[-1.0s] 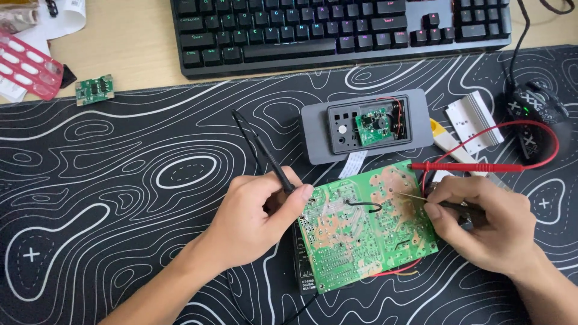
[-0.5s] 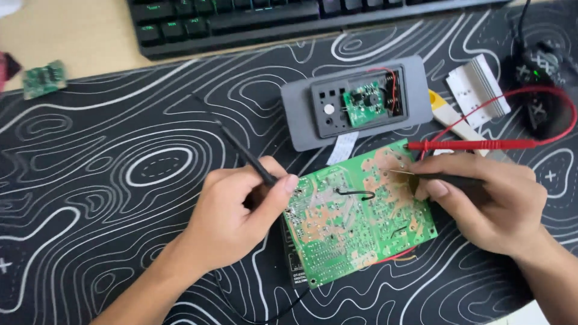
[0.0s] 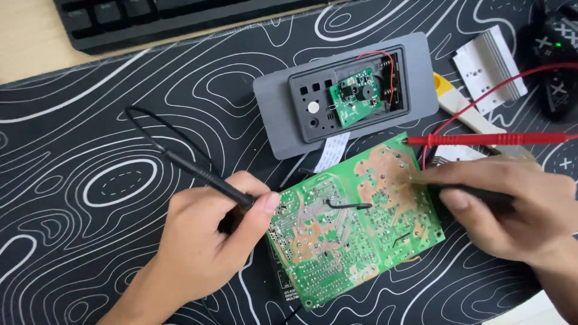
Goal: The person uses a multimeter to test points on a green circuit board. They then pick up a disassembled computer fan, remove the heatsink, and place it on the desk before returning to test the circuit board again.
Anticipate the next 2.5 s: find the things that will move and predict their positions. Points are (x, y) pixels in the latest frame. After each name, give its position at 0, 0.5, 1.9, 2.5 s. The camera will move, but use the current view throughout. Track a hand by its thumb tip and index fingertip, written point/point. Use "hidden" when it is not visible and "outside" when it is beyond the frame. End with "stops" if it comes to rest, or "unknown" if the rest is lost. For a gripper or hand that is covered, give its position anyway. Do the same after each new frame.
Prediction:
black multimeter probe: (213, 181) (201, 199) (192, 213) (192, 214)
black tweezers with metal tips: (465, 190) (463, 204) (471, 204) (472, 207)
left hand: (273, 198)/(271, 218) (270, 204)/(270, 216) (275, 210)/(268, 219) (274, 211)/(268, 220)
right hand: (448, 191)/(431, 166) (454, 205)/(432, 181) (453, 207)/(435, 183) (456, 202)/(434, 181)

